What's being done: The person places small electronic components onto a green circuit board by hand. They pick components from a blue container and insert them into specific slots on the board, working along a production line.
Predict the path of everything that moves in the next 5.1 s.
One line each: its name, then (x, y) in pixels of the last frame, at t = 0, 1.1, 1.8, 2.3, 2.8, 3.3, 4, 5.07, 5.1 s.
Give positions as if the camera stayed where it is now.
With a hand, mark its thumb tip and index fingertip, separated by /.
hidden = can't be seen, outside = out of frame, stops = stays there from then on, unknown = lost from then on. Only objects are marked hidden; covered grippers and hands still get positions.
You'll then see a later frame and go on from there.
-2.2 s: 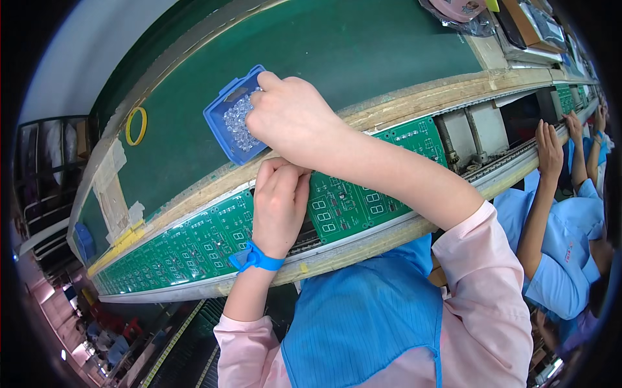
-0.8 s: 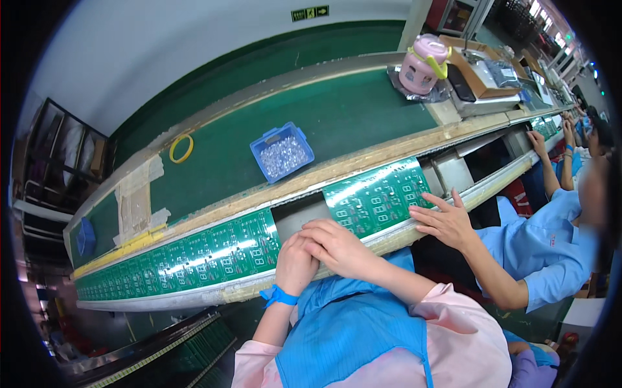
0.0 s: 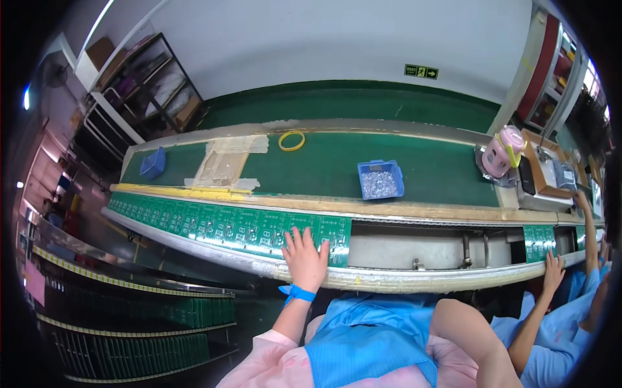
green circuit board: (309, 238) (368, 250) stops
left hand: (325, 244)/(308, 228) (366, 186)/(366, 186) (382, 218)/(393, 209) (383, 233)/(387, 229) (378, 231)/(384, 227) stops

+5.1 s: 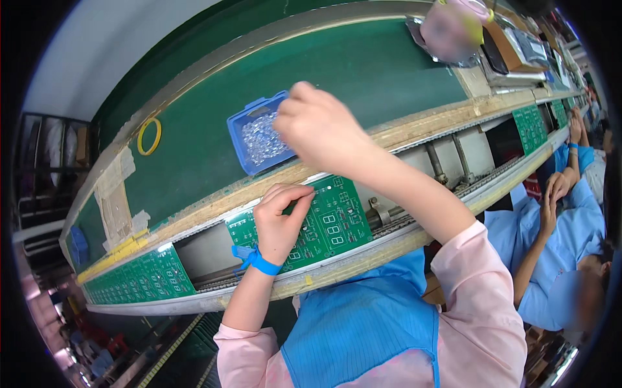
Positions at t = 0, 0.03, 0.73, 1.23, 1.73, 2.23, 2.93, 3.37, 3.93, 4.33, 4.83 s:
left hand: (311, 196)/(310, 189) (310, 196)/(310, 190) (310, 197)/(311, 192) (315, 195)/(319, 183) (314, 193)/(317, 182) (313, 193)/(315, 186) (268, 148)/(268, 140) (270, 140)/(269, 136) (304, 200)/(302, 194) (309, 203)/(307, 195) (311, 206)/(308, 198)
right hand: (289, 136)/(290, 131) (287, 137)/(288, 132) (280, 139)/(278, 133) (341, 198)/(339, 194) (340, 198)/(337, 194) (340, 197)/(339, 195) (349, 200)/(341, 196) (340, 193)/(336, 190) (333, 191)/(331, 184) stops

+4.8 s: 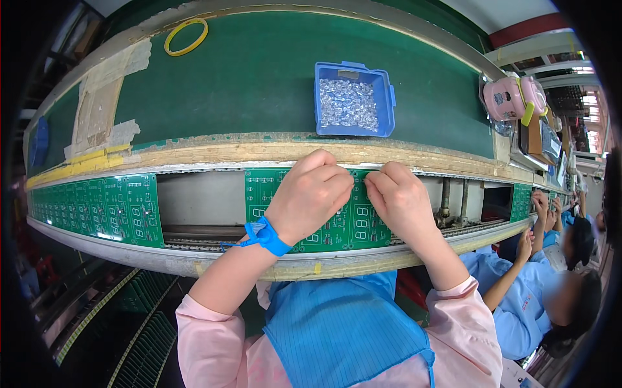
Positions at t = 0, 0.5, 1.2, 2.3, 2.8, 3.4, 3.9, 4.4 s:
left hand: (347, 191)/(350, 183) (346, 188)/(348, 181) (338, 188)/(342, 182) (326, 187)/(325, 177) (331, 188)/(331, 178) (347, 188)/(342, 182) (360, 153)/(366, 140) (328, 108)/(330, 103)
right hand: (370, 187)/(373, 183) (367, 193)/(370, 186) (356, 231)/(362, 224) (352, 235)/(360, 228) (353, 234)/(360, 228) (369, 226)/(371, 217) (408, 212)/(405, 200) (398, 200)/(397, 194)

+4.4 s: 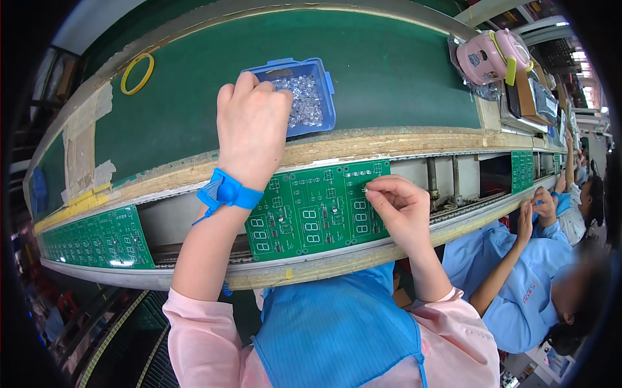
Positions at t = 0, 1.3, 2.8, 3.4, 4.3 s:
left hand: (276, 110)/(279, 104) (314, 188)/(316, 177) (304, 189)/(315, 174) (301, 185)/(305, 174) (301, 184)/(305, 176)
right hand: (370, 192)/(367, 186) (362, 186)/(371, 185) (360, 169)/(357, 161) (286, 120)/(291, 117) (343, 217)/(341, 210)

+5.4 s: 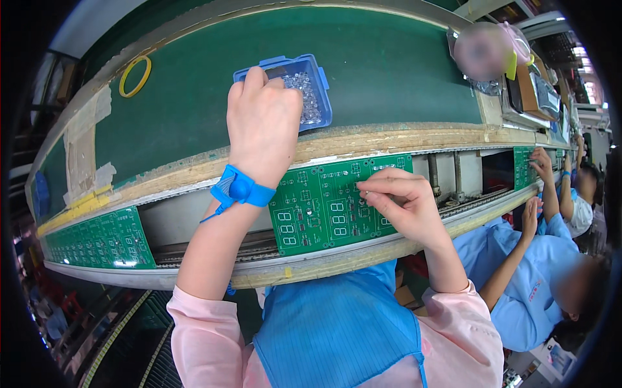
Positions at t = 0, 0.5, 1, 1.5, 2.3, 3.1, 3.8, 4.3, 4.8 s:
left hand: (284, 107)/(285, 101) (296, 106)/(296, 106) (310, 186)/(315, 175) (311, 187)/(317, 177) (307, 183)/(312, 176) (310, 182)/(313, 174) (312, 184)/(316, 176) (312, 184)/(317, 176) (317, 185)/(323, 175)
right hand: (369, 197)/(357, 185) (370, 188)/(357, 177) (354, 179)/(337, 163) (351, 179)/(333, 160) (319, 117)/(313, 103) (312, 132)/(310, 118) (351, 228)/(353, 224) stops

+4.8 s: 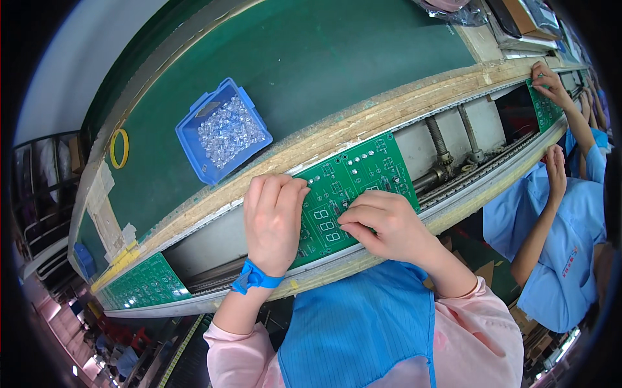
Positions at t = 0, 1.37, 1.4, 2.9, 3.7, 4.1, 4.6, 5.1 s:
small clear LED: (340, 225) hidden hidden (318, 227) hidden hidden hidden hidden
left hand: (301, 194)/(301, 184) (234, 139)/(233, 136) (231, 138)/(230, 136) (274, 210)/(270, 203) (279, 221)/(274, 208) (281, 221)/(276, 207) (278, 216)/(275, 208) (275, 217)/(271, 210)
right hand: (346, 228)/(347, 224) (319, 253)/(311, 249) (312, 254)/(305, 250) (327, 228)/(315, 209) (325, 182)/(291, 166) (321, 184)/(284, 164) (319, 184)/(277, 163) (301, 201)/(277, 179)

